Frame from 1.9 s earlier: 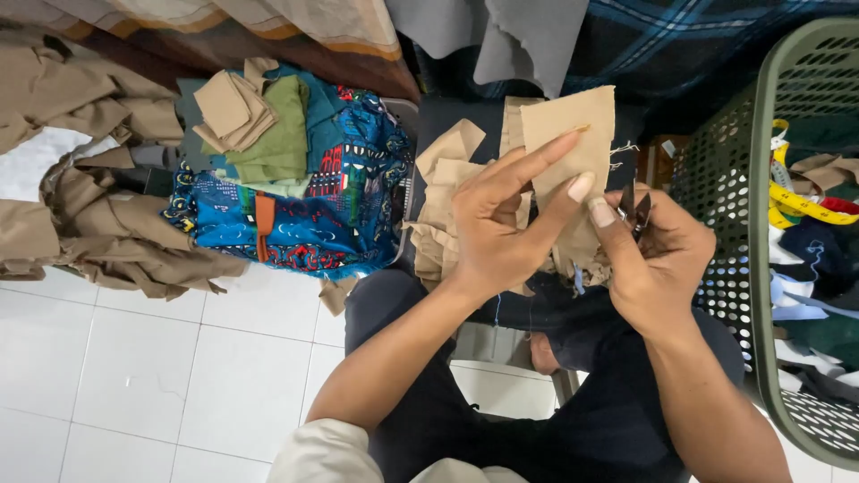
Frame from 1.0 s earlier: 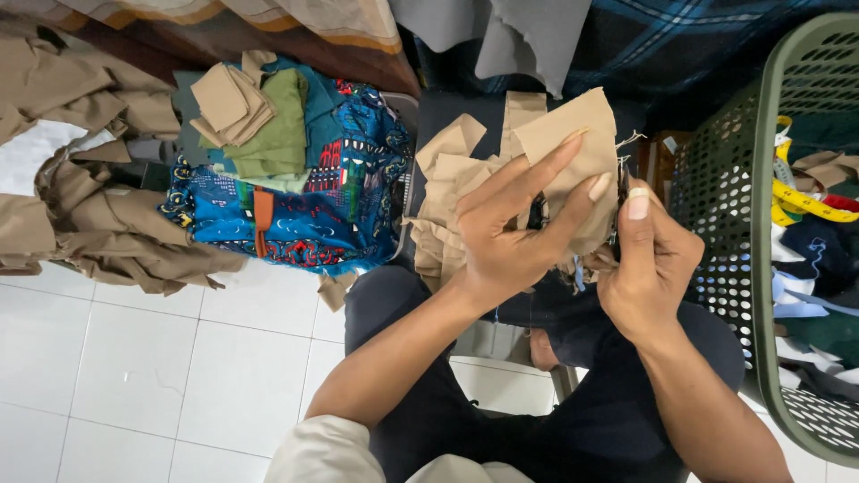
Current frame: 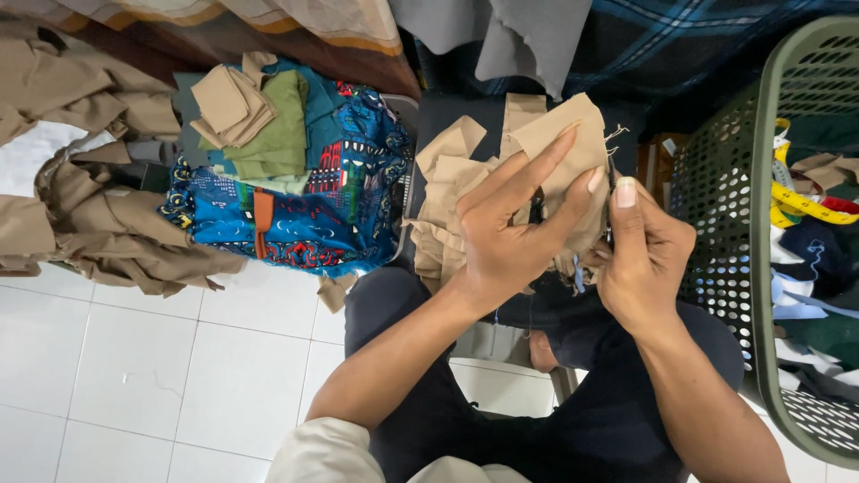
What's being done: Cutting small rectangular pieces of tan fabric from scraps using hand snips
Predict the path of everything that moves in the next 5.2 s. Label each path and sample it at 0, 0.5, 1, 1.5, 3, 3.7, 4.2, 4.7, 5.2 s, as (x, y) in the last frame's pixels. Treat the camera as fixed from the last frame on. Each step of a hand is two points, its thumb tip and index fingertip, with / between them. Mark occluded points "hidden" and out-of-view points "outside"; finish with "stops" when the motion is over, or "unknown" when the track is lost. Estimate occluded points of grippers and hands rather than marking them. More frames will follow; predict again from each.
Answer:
tan fabric piece: (565, 158) (565, 157) (568, 157) (572, 159) (587, 166) (586, 165) (594, 163) (577, 180) (578, 178)
black hand snips: (612, 189) (610, 187) (612, 187) (617, 188) (629, 188) (626, 187) (659, 201) (655, 214) (663, 202)
left hand: (590, 179)/(566, 134) (587, 171)/(565, 129) (593, 177)/(569, 135) (598, 180)/(573, 139) (609, 188)/(590, 148) (604, 190)/(586, 147) (601, 191)/(593, 138) (593, 191)/(581, 145) (597, 194)/(579, 142)
right hand: (623, 188)/(613, 249) (620, 185)/(613, 249) (623, 186)/(617, 250) (629, 187)/(620, 248) (642, 187)/(632, 252) (639, 186)/(624, 251) (622, 185)/(614, 198) (616, 204)/(614, 219) (688, 197)/(629, 160)

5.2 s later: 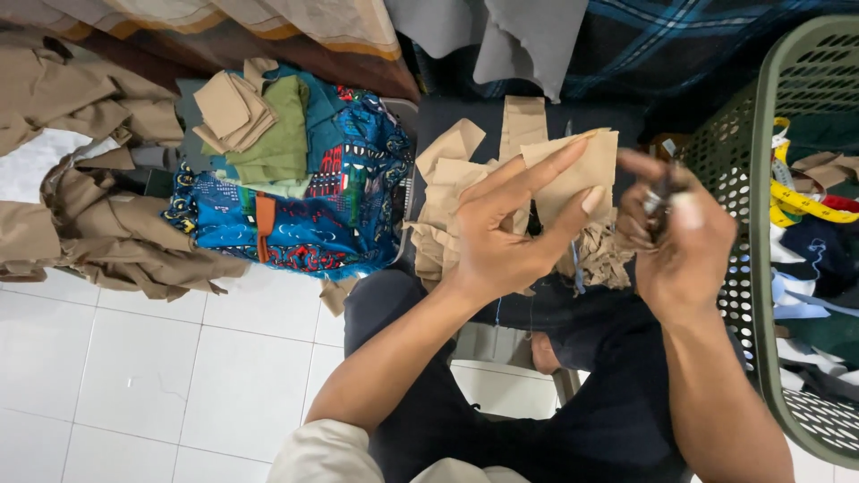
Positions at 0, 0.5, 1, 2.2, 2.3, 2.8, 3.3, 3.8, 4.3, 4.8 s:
tan fabric piece: (573, 178) (557, 169) (556, 152) stops
black hand snips: (659, 201) (626, 200) (649, 206) (614, 207) stops
left hand: (592, 194)/(574, 143) (579, 184)/(551, 137) (583, 187)/(546, 108) (593, 195)/(536, 119) (592, 194)/(537, 120) (594, 195)/(537, 124) stops
right hand: (683, 196)/(625, 160) (643, 205)/(592, 176) (600, 200)/(607, 204) (630, 196)/(623, 258) (628, 198)/(621, 260) (629, 195)/(617, 257) (628, 196)/(621, 259) (631, 196)/(629, 260) (631, 196)/(630, 263) (629, 197)/(621, 260)

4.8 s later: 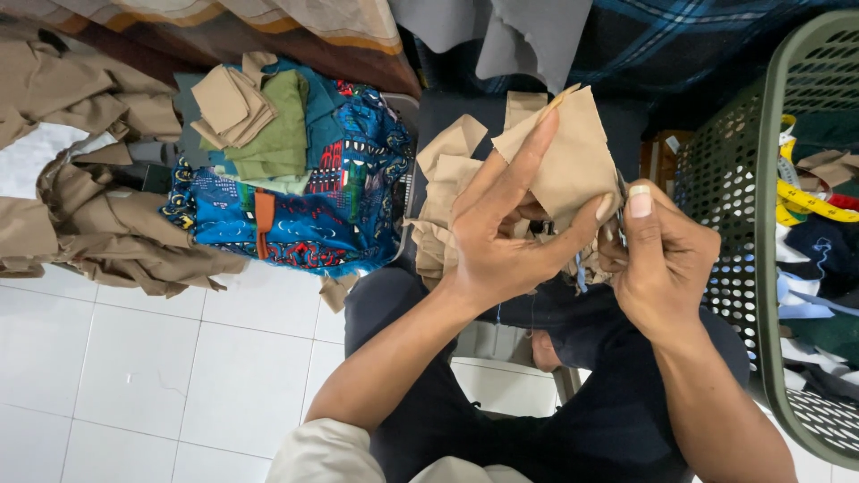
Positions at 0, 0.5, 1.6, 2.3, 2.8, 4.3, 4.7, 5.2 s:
tan fabric piece: (565, 154) (566, 154) (567, 155) (566, 155) (567, 155) (569, 157) (574, 160) (582, 163)
left hand: (604, 193)/(549, 125) (603, 194)/(550, 127) (602, 193)/(551, 127) (604, 194)/(550, 126) (603, 193)/(550, 125) (603, 195)/(553, 128) (609, 200)/(558, 130) (611, 201)/(566, 136)

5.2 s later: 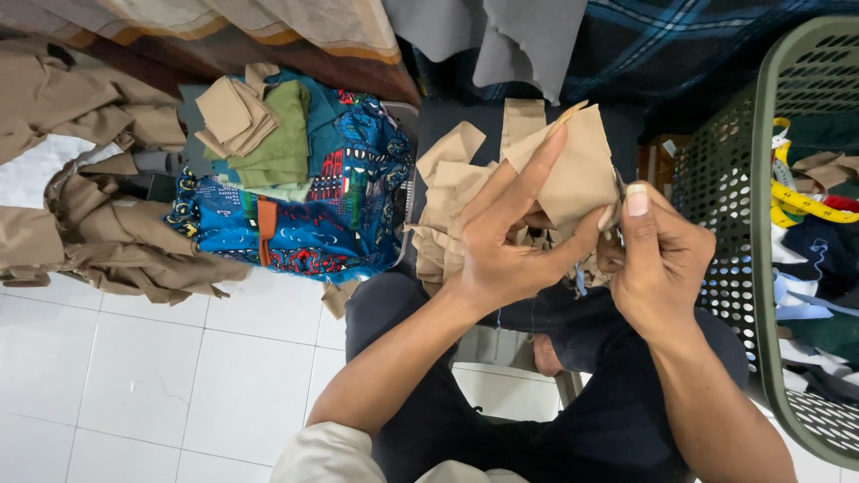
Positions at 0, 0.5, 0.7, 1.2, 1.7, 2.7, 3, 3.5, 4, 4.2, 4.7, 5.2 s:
tan fabric piece: (572, 166) (572, 166) (572, 166) (576, 167) (583, 173) (586, 175) (584, 174) (591, 180) (600, 184) (592, 179) (571, 185) (572, 185)
black hand snips: (621, 200) (622, 200) (620, 199) (625, 197) (629, 197) (629, 195) (632, 192) (674, 207) (708, 182) (675, 204) (645, 200) (620, 211)
left hand: (602, 203)/(555, 140) (603, 203)/(555, 140) (603, 203)/(557, 140) (604, 204)/(561, 138) (609, 209)/(570, 144) (611, 212)/(574, 145) (611, 210)/(575, 144) (603, 212)/(588, 146) (613, 221)/(599, 146) (606, 215)/(588, 137) (584, 191)/(570, 147) (590, 198)/(569, 146)
right hand: (633, 196)/(618, 256) (635, 196)/(617, 259) (632, 194)/(608, 254) (643, 193)/(635, 260) (644, 194)/(642, 261) (644, 194)/(634, 259) (649, 195)/(623, 250) (615, 189)/(615, 189) (660, 182)/(656, 155) (618, 195)/(617, 211) (641, 201)/(611, 197) (639, 202)/(618, 255)

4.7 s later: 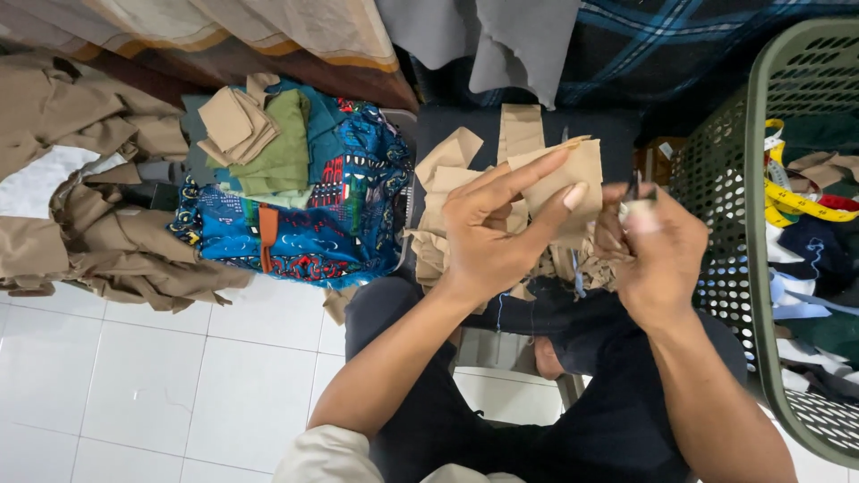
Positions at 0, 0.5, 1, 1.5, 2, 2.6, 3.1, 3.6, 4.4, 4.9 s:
tan fabric piece: (561, 186) (562, 187) (568, 189) (566, 187) (565, 187) (567, 186) (567, 186) (569, 186) (573, 192) (580, 195)
black hand snips: (635, 201) (610, 212) (611, 204) (610, 202) (609, 201) (608, 199) (608, 199) (607, 198) (616, 195) (623, 193)
left hand: (574, 192)/(559, 150) (580, 199)/(558, 149) (583, 200)/(566, 156) (583, 198)/(563, 155) (583, 198)/(564, 157) (583, 200)/(564, 155) (583, 199)/(563, 156) (583, 200)/(563, 156) (588, 205)/(574, 160) (594, 208)/(582, 163)
right hand: (630, 202)/(602, 198) (627, 203)/(610, 255) (624, 201)/(602, 256) (620, 200)/(610, 258) (619, 198)/(606, 258) (618, 198)/(605, 258) (619, 198)/(602, 259) (618, 196)/(603, 261) (627, 195)/(619, 260) (632, 194)/(628, 259)

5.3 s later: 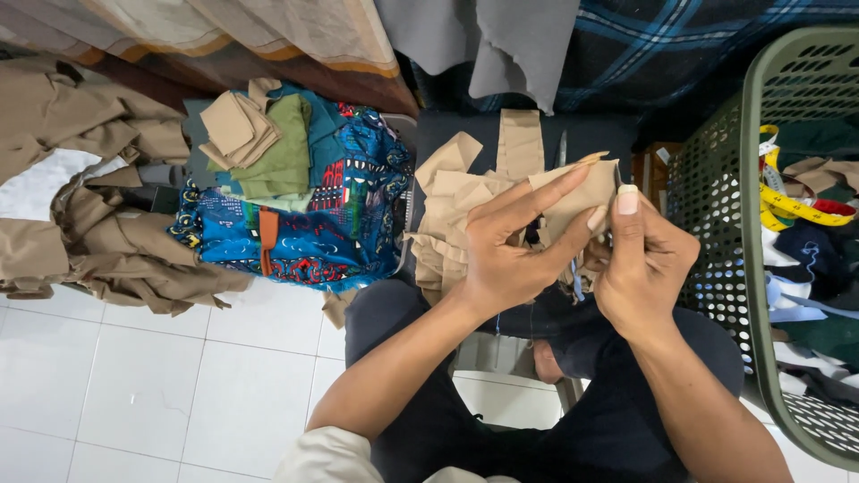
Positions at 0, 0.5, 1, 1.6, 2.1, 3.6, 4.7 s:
tan fabric piece: (577, 197) (575, 197) (572, 195) (580, 199) (580, 200) (550, 173) (607, 197)
black hand snips: (619, 196) (624, 194) (618, 196) (625, 192) (624, 191) (631, 207) (697, 167)
left hand: (592, 211)/(578, 169) (592, 209)/(577, 166) (590, 207)/(571, 161) (597, 213)/(586, 169) (598, 216)/(587, 172) (569, 196)/(533, 118) (600, 238)/(598, 231)
right hand: (627, 197)/(616, 262) (631, 196)/(629, 261) (628, 200)/(616, 258) (632, 194)/(626, 259) (632, 194)/(616, 255) (580, 215)/(588, 212) (640, 157)/(645, 174)

